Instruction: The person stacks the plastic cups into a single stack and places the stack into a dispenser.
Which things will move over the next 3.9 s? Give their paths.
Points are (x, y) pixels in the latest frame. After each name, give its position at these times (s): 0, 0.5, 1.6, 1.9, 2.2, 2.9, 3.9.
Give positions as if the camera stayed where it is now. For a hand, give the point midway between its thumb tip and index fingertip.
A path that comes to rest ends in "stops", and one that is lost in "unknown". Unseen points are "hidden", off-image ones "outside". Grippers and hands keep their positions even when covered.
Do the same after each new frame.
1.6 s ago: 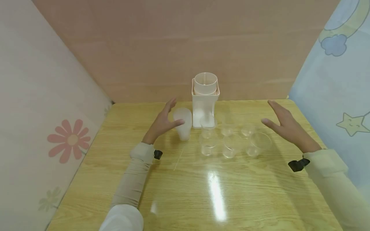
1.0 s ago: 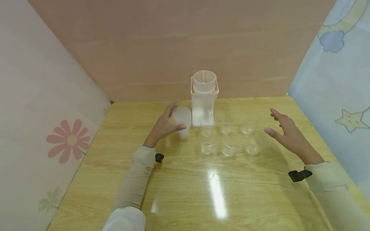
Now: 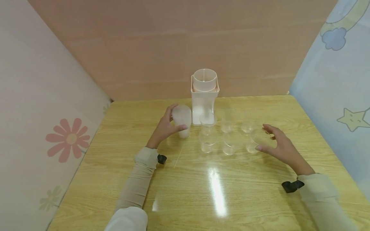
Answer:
clear plastic cup: (257, 141) (257, 140) (262, 136) (263, 133) (265, 128) (262, 120) (253, 111)
right hand: (265, 136) (262, 137) (268, 130) (270, 128) (273, 122) (269, 114) (259, 106)

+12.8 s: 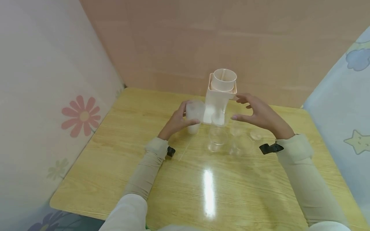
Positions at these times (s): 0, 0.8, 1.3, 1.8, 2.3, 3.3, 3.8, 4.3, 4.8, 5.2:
right hand: (238, 106) (245, 112) (247, 118) (247, 124) (246, 128) (244, 137) (241, 140) (240, 140) (242, 138) (243, 136)

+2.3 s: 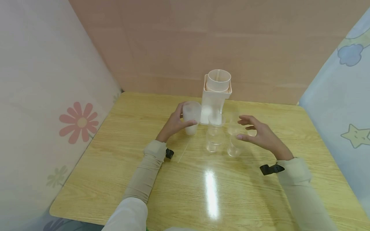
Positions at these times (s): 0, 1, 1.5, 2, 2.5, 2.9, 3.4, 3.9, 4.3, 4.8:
clear plastic cup: (236, 144) (236, 144) (236, 144) (235, 143) (236, 141) (236, 140) (237, 137) (239, 134) (240, 131) (241, 127)
right hand: (242, 127) (240, 136) (238, 139) (237, 139) (239, 137) (240, 135) (241, 132) (241, 129) (242, 126) (243, 124)

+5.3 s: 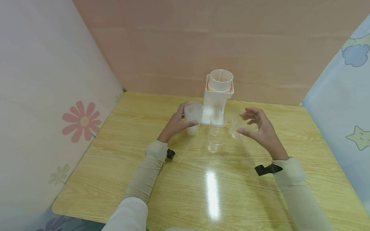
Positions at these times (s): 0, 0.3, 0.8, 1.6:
clear plastic cup: (243, 126) (243, 124) (240, 120) (232, 114)
right hand: (247, 120) (246, 119) (243, 113) (235, 108)

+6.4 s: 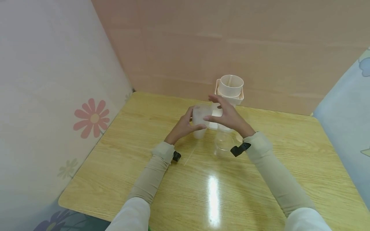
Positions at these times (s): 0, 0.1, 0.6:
right hand: (209, 106) (212, 105) (219, 107)

